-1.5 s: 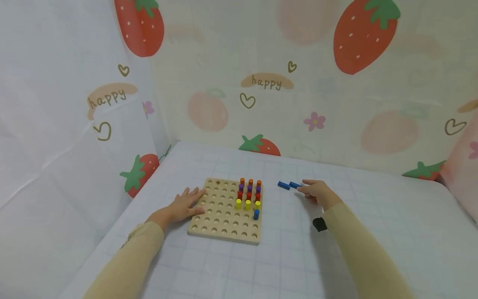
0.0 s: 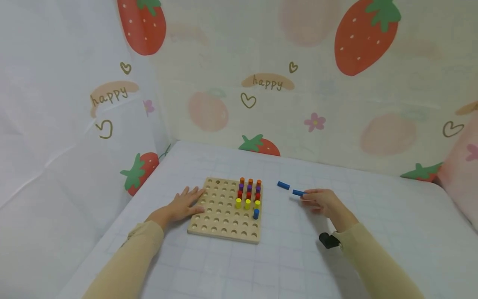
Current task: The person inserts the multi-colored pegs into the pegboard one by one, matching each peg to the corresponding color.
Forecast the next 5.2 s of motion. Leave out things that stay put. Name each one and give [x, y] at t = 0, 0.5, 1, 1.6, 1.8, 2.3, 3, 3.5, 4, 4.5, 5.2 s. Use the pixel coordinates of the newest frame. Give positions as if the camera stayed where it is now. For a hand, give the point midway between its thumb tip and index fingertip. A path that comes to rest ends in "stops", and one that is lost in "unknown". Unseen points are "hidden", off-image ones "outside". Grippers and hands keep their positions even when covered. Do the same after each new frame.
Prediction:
blue wooden peg: [299, 194] [294, 197] [283, 199] [272, 204] [269, 205] [262, 206] [253, 208] [249, 211] stops
right hand: [296, 192] [291, 194] [282, 197] [272, 199] [269, 199] [262, 200] [254, 200] [247, 203] [245, 201] [246, 202] [258, 195]

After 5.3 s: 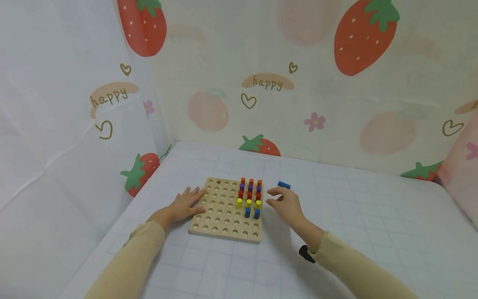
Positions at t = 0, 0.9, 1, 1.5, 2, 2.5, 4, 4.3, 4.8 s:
blue wooden peg: [285, 185] [285, 185] [285, 185] [284, 185] [285, 185] [287, 185] [282, 192] [277, 194] [268, 197]
right hand: [262, 194] [287, 181] [287, 182] [285, 185] [283, 185] [284, 185] [282, 187] [276, 188] [268, 191]

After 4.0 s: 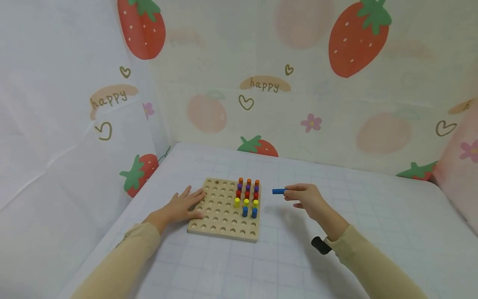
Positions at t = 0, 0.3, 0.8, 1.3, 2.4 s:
blue wooden peg: [279, 191] [273, 193] [264, 197] [256, 200] [239, 207]
right hand: [279, 187] [273, 188] [265, 191] [257, 194] [239, 200]

